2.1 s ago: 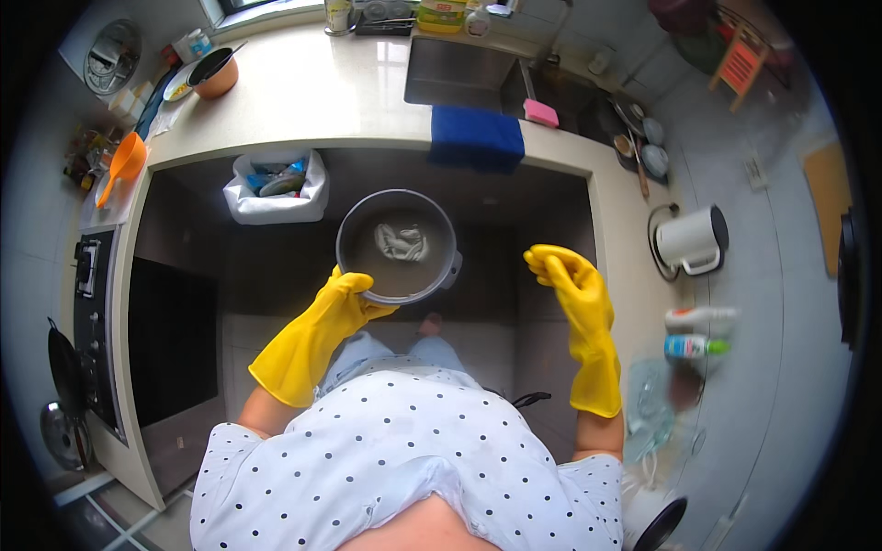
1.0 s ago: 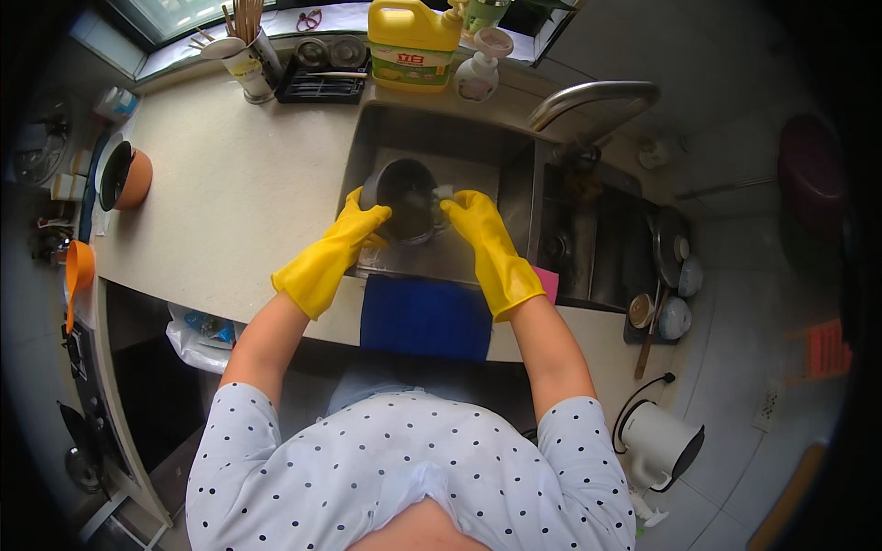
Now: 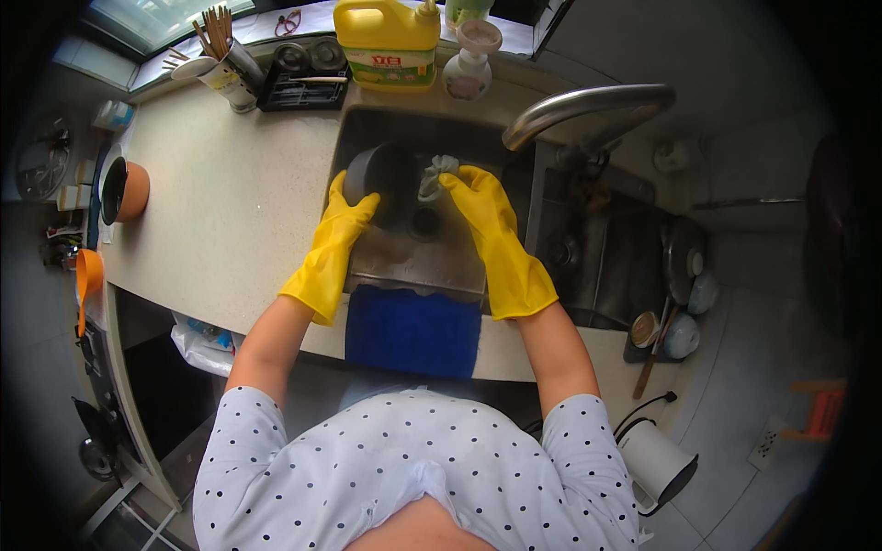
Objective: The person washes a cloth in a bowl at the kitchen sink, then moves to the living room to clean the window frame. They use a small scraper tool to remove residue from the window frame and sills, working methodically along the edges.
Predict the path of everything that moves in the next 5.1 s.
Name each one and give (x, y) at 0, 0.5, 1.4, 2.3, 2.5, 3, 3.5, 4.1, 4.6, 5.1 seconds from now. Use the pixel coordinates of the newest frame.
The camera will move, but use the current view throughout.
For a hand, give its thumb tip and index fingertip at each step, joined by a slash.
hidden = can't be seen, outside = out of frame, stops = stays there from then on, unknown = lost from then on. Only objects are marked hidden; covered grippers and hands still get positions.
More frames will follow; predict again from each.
grey plastic bowl: (380, 183) (455, 196) (448, 181) (443, 208) stops
pale grey-green cloth: (437, 176) (469, 210) (451, 182) hidden hidden hidden hidden (451, 210) stops
left hand: (378, 199)/(345, 169) (422, 207)/(419, 199) (435, 209)/(432, 196) (456, 215)/(470, 209) (466, 216)/(475, 204) (397, 219)/(409, 209) (380, 171)/(399, 154) (346, 218)/(358, 209) (310, 226)/(323, 216) (303, 236)/(316, 227)
right hand: (442, 176)/(445, 175) (621, 148)/(621, 154) (480, 170)/(467, 170) (471, 193)/(457, 186) (483, 186)/(466, 179) (463, 212)/(460, 206) (375, 269)/(386, 254) outside outside outside

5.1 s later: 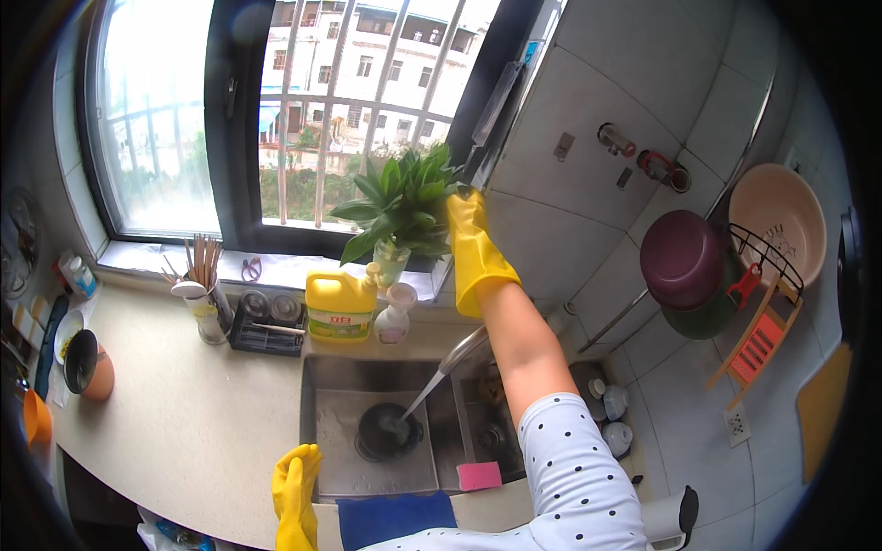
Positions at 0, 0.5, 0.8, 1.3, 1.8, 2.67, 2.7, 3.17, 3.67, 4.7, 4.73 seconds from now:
pale grey-green cloth: (395, 428) (395, 428) (395, 428) (395, 428) (395, 428) (395, 428) (395, 428) hidden hidden (383, 442) (381, 444)
black-handled cleaver: (489, 117) (496, 115) (488, 95) (558, 182) (558, 213) (536, 205) stops
left hand: (294, 456)/(303, 449) (292, 460)/(299, 452) (293, 456)/(301, 448) (290, 458)/(297, 451) (320, 457)/(328, 452) (323, 459)/(332, 452) (324, 457)/(334, 450) (344, 455)/(352, 450) (370, 432)/(376, 435) (363, 428)/(377, 428) (364, 427)/(377, 427)
right hand: (447, 183)/(460, 189) (453, 177)/(469, 179) (471, 172)/(484, 178) (588, 271)/(569, 269) (582, 278)/(560, 280) (542, 328)/(537, 329) (538, 334)/(534, 336) (501, 350)/(499, 349) (388, 433)/(392, 420) (371, 441)/(372, 431) (368, 445)/(368, 434)

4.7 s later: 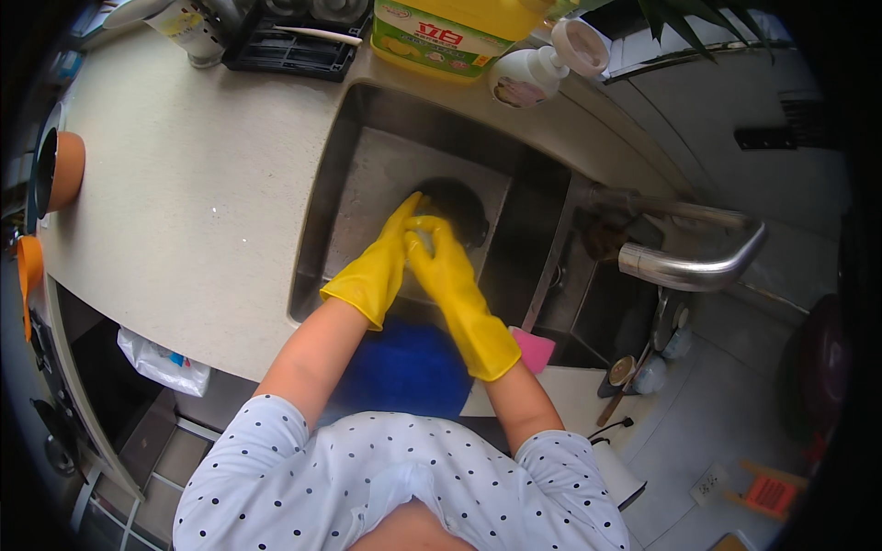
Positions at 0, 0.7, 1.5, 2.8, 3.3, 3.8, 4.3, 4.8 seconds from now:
pale grey-green cloth: (426, 238) (431, 226) (448, 212) (464, 262) (437, 257) (412, 252) (389, 248) (349, 264)
left hand: (413, 198)/(431, 201) (405, 203)/(421, 207) (413, 229)/(407, 196) (462, 258)/(463, 227) (446, 236)/(452, 231) (431, 242)/(438, 238) (387, 229)/(396, 213) (353, 239)/(359, 232)
right hand: (409, 239)/(415, 220) (432, 224)/(439, 212) (454, 222)/(458, 200) (441, 246)/(431, 236) (426, 227)/(408, 232) (434, 240)/(426, 241) (466, 234)/(469, 235) (460, 237)/(468, 233)

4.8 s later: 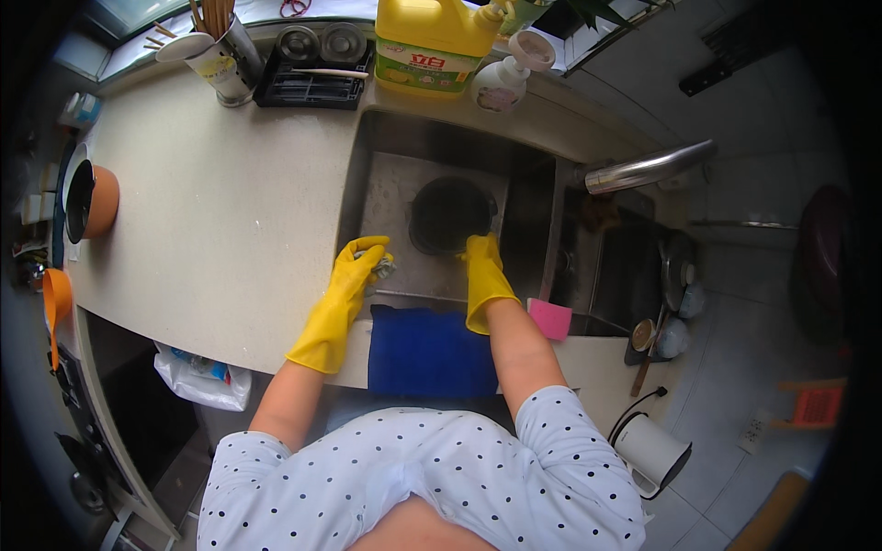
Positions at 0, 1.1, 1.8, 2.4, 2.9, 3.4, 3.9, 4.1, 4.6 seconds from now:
grey plastic bowl: (452, 216) (491, 192) (453, 231) (508, 210) (512, 210) (518, 212) (521, 222) (522, 226) (520, 234)
pale grey-green cloth: (379, 264) (389, 254) (462, 230) (511, 204) (508, 202) (509, 205) (514, 220) (516, 224) (512, 231)
left hand: (380, 243)/(384, 238) (376, 231)/(393, 218) (416, 236)/(420, 226) (477, 230)/(459, 191) (483, 229)/(461, 192) (491, 230)/(464, 193) (493, 238)/(467, 201) (495, 242)/(469, 204) (493, 249)/(471, 210)
right hand: (473, 239)/(479, 236) (495, 204)/(487, 167) (559, 211)/(554, 204) (639, 174)/(630, 174) (809, 123)/(802, 100) unknown

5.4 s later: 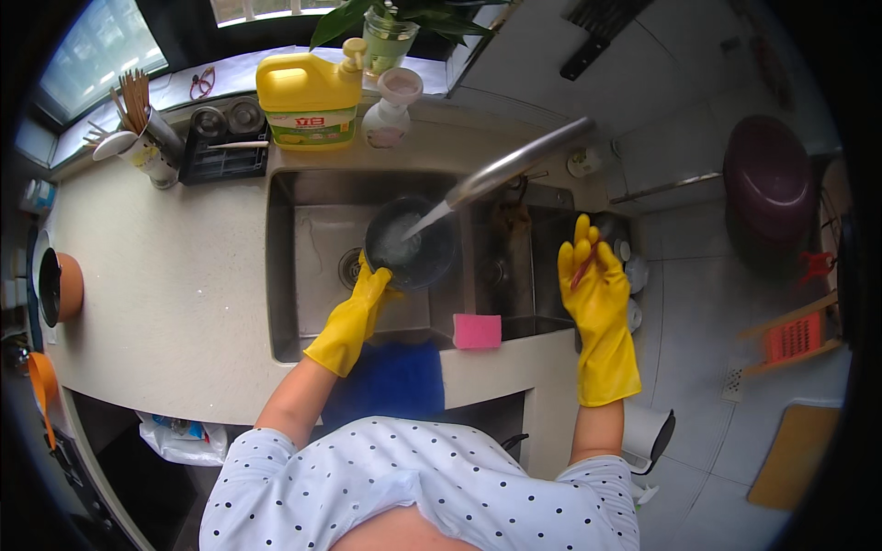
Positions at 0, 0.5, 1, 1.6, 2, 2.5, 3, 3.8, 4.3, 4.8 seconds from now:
grey plastic bowl: (412, 242) (388, 245) (388, 253) (392, 259) (363, 348) (308, 546) outside outside outside outside
pale grey-green cloth: (400, 241) (386, 248) (386, 258) (392, 262) (363, 350) (307, 549) outside outside outside outside
small red-handled scraper: (584, 264) (571, 244) (566, 229) (559, 210) (498, 325) (320, 535) outside outside outside outside
left hand: (388, 267)/(380, 244) (371, 272)/(366, 249) (373, 280)/(370, 262) (374, 294)/(369, 271) (349, 397)/(336, 365) outside/(299, 549) outside outside outside outside
right hand: (606, 243)/(597, 227) (557, 239)/(543, 230) (537, 168)/(534, 170) (547, 203)/(534, 195) (479, 326)/(460, 309) (318, 543)/(303, 524) outside outside outside outside

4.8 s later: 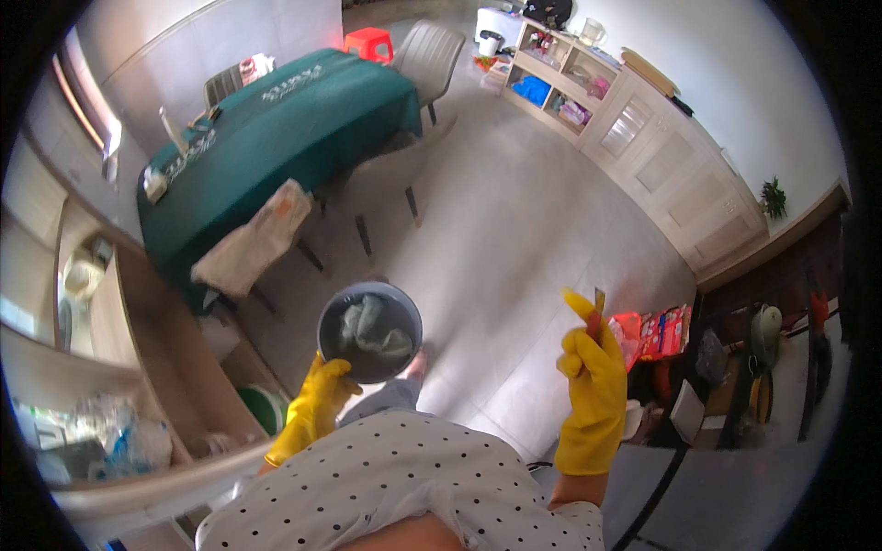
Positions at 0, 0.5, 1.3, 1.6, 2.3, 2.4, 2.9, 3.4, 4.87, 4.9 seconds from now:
grey plastic bowl: (369, 332) (471, 189) (502, 75) (500, 48) (458, 13) (451, 9) outside (387, 2) (250, 44) (246, 47)
pale grey-green cloth: (372, 328) (473, 186) (501, 74) (500, 47) (459, 13) (451, 10) outside (389, 2) (251, 44) (246, 47)
small red-handled scraper: (595, 317) (656, 214) (587, 63) (587, 52) (507, 0) outside outside outside (236, 17) (233, 18)
left hand: (346, 363)/(345, 347) (451, 200)/(447, 194) (495, 75)/(489, 79) (494, 49)/(490, 51) (458, 14)/(456, 16) (456, 12)/(451, 13) outside (397, 0)/(393, 5) (267, 38)/(262, 41) (264, 41)/(259, 44)
right hand: (584, 330)/(574, 304) (649, 218)/(647, 209) (580, 66)/(577, 64) (581, 57)/(577, 55) (503, 3)/(498, 4) outside outside outside (237, 17)/(234, 21) (235, 18)/(231, 22)

